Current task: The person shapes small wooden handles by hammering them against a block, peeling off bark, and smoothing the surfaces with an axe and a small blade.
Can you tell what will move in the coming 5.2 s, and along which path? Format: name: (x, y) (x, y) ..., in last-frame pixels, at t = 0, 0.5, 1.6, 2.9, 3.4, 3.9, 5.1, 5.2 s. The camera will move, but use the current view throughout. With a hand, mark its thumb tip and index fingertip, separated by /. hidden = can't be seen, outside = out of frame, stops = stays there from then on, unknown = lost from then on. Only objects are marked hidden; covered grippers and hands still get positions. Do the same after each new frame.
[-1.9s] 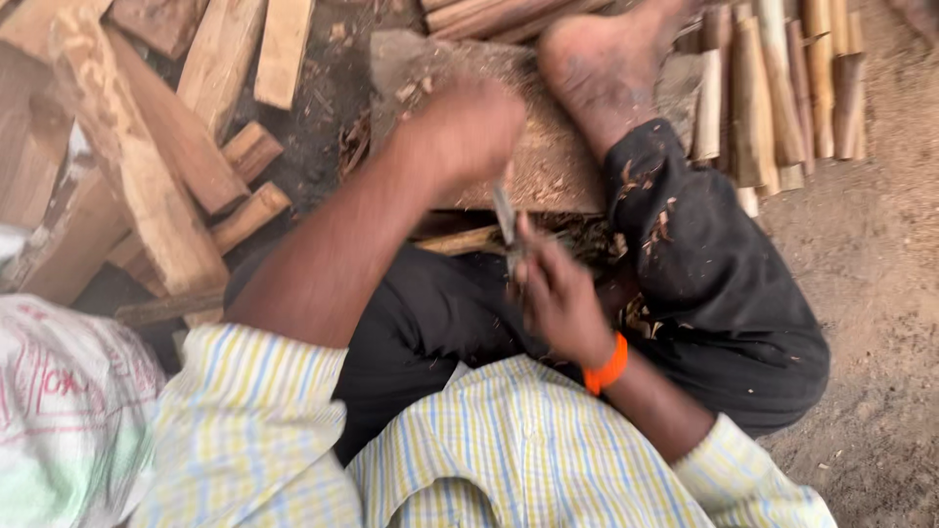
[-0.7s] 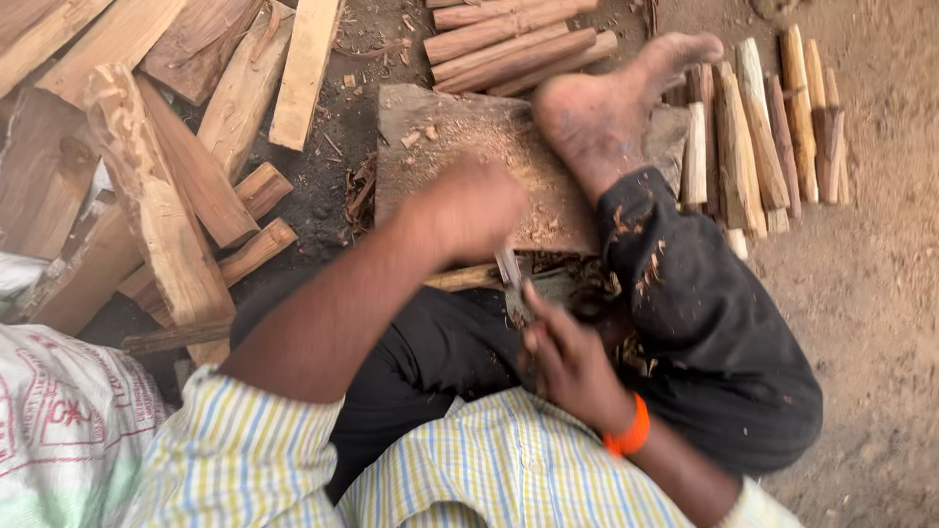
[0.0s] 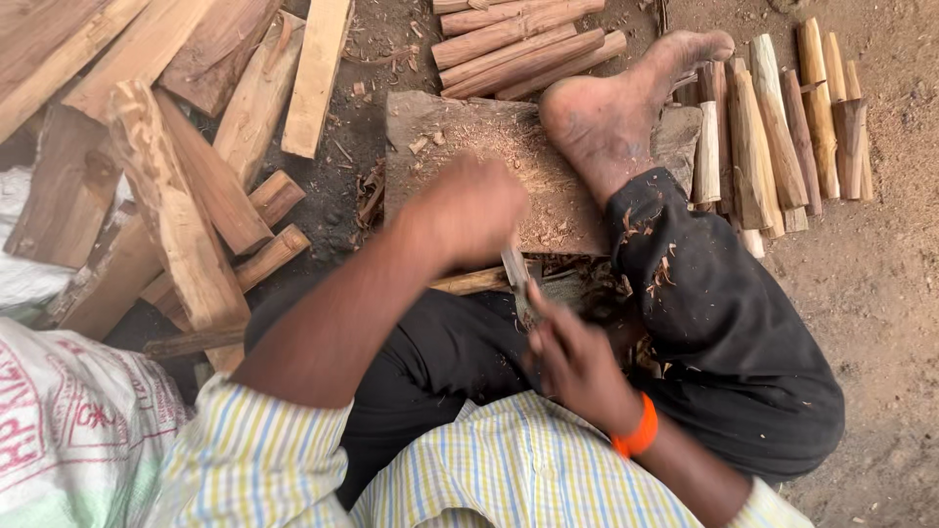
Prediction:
metal file with red handle: (522, 271) (521, 263) (511, 243) (540, 235) (517, 230) (531, 260) (540, 313) (525, 254)
left hand: (492, 235)/(483, 233) (491, 217)/(481, 223) (488, 211)/(473, 210) (517, 183)/(512, 187) (495, 173)/(493, 186) (514, 202)/(505, 206) (502, 244)/(494, 240) (503, 212)/(494, 217)
right hand: (535, 340)/(528, 288) (531, 325)/(525, 271) (535, 307)/(526, 258) (548, 294)/(543, 247) (528, 277)/(524, 234) (535, 283)/(537, 232) (539, 354)/(540, 298) (540, 331)/(540, 277)

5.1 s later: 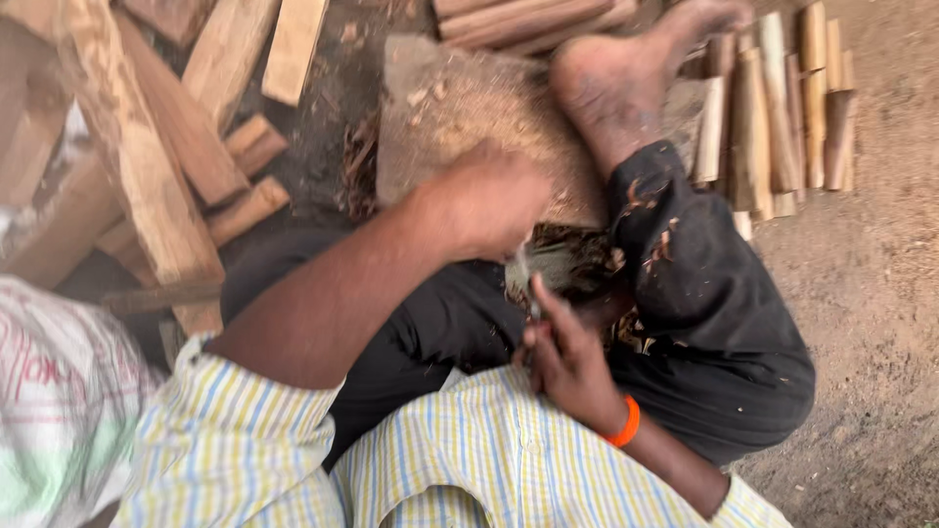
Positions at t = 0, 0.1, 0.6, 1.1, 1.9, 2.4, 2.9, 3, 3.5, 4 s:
metal file with red handle: (527, 273) (514, 211) (515, 214) (528, 256) (521, 215) (508, 205) (521, 238) (515, 206) (512, 218) (525, 209)
left hand: (491, 199)/(482, 194) (492, 164)/(482, 169) (492, 156)/(490, 155) (482, 177)/(476, 180) (490, 182)/(480, 181) (471, 143)/(467, 151) (484, 173)/(476, 177) (490, 165)/(481, 170) (483, 149)/(470, 158) (493, 159)/(488, 166)
right hand: (525, 315)/(528, 257) (526, 291)/(528, 236) (524, 272)/(530, 218) (530, 303)/(530, 242) (528, 286)/(528, 224) (525, 274)/(524, 213) (526, 293)/(526, 232) (525, 287)/(527, 227) (518, 282)/(523, 222) (525, 280)/(532, 219)

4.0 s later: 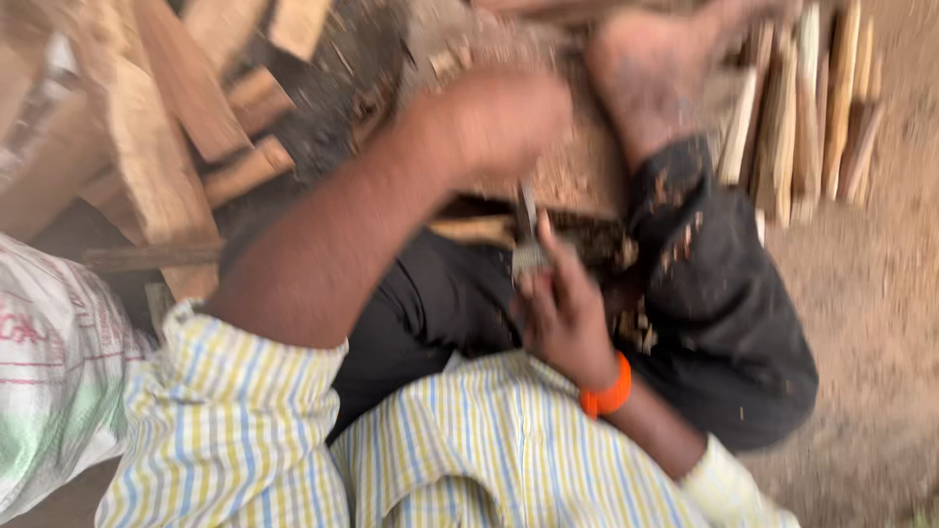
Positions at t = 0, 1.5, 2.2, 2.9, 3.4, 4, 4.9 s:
metal file with red handle: (533, 210) (521, 194) (528, 217) (533, 219) (520, 189) (529, 229) (518, 207)
left hand: (505, 155)/(498, 163) (503, 154)/(492, 157) (498, 156)/(491, 160) (494, 161)/(489, 158) (503, 155)/(495, 155) (510, 177)/(501, 168) (502, 160)/(491, 154)
right hand: (526, 283)/(539, 221) (535, 262)/(537, 203) (533, 275)/(534, 212) (542, 284)/(538, 214) (537, 262)/(540, 196) (524, 292)/(533, 230) (529, 278)/(533, 214)

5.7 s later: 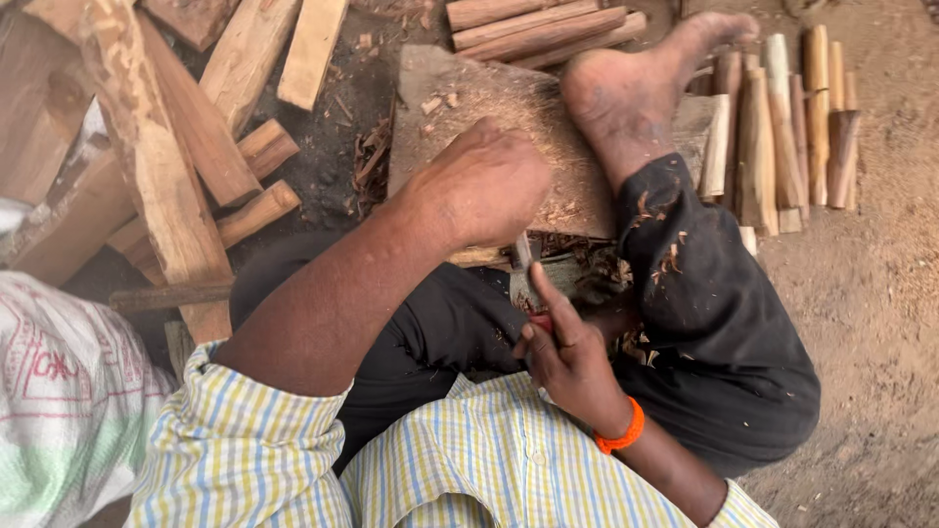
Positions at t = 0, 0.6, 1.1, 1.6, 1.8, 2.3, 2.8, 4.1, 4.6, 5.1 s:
long-handled axe: (481, 257) (481, 257) (481, 257) (481, 257) (481, 257) (481, 257) (481, 257) (481, 257) (481, 257) (509, 292)
metal file with red handle: (527, 258) (521, 241) (535, 261) (522, 241) (527, 248) (520, 235) (535, 270) (712, 252) (871, 408) outside
left hand: (498, 199)/(488, 194) (496, 194)/(486, 189) (516, 216)/(505, 215) (507, 184)/(498, 182) (501, 203)/(491, 202) (490, 192)/(481, 196) (505, 212)/(494, 207) (176, 208)/(191, 197) (412, 228)/(419, 226) (315, 170)/(325, 164)
right hand: (527, 319)/(532, 255) (527, 310)/(532, 247) (530, 321)/(537, 259) (531, 294)/(537, 234) (535, 313)/(535, 252) (535, 305)/(533, 241) (540, 324)/(538, 260) (661, 295)/(689, 227) (864, 430)/(898, 369) outside

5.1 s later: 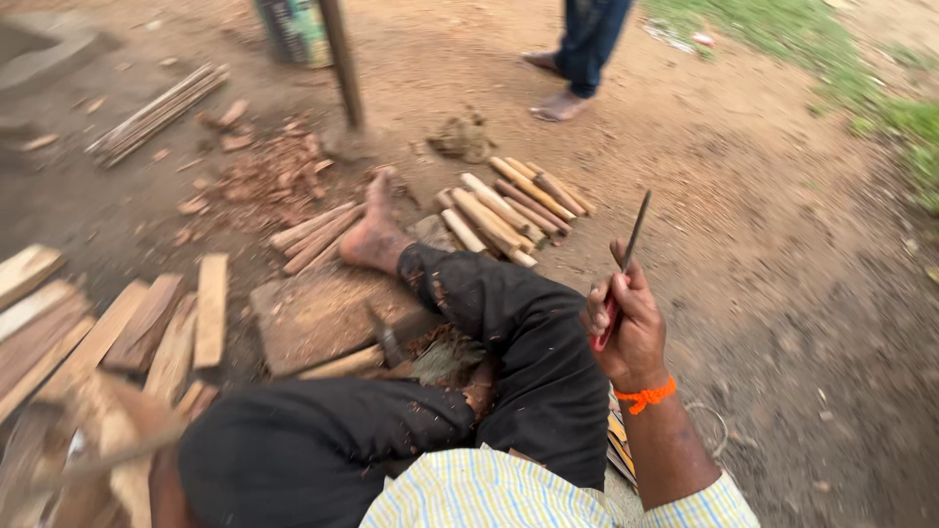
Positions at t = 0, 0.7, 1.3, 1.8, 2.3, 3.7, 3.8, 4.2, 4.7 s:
long-handled axe: (340, 365) (270, 349) (111, 350) (86, 361) (175, 366) (173, 384) (177, 380) (178, 378) (193, 379)
metal file with red handle: (625, 264) (569, 294) (495, 290) (454, 318) (407, 324) (330, 363) stops
left hand: (227, 387)/(240, 389) (299, 334)/(307, 337) (217, 336)/(241, 347) (176, 346)/(208, 349) (227, 344)/(234, 359) (210, 354)/(227, 369) (213, 352)/(228, 366) (218, 348)/(234, 367) (227, 347)/(231, 350)
right hand: (625, 277)/(616, 245) (562, 310)/(560, 285) (490, 316)/(490, 285) (464, 351)/(458, 320) (427, 351)/(412, 316) (357, 376)/(335, 359) (353, 377)/(330, 360) (358, 373)/(332, 358) (365, 377)/(335, 363)

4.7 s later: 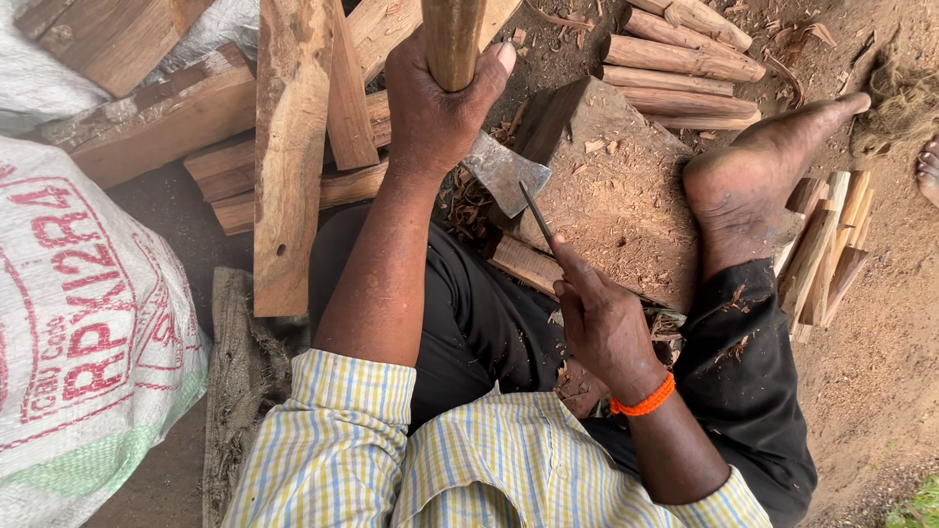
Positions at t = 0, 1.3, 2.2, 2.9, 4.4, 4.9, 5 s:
long-handled axe: (452, 81) (454, 84) (457, 76) (469, 60) (480, 53) stops
metal file with red handle: (544, 229) (533, 161) (547, 197) (528, 200) (515, 198) (522, 193) (511, 214)
left hand: (504, 56)/(494, 56) (496, 62)/(490, 70) (491, 58)/(485, 57) (509, 37)/(494, 33) (517, 37)/(501, 33) (510, 35)/(496, 34) (512, 32)/(499, 19)
right hand: (561, 289)/(559, 239) (558, 219)/(550, 179) (566, 232)/(560, 198) (552, 245)/(541, 212) (538, 255)/(529, 210) (549, 241)/(537, 198) (542, 256)/(533, 224)

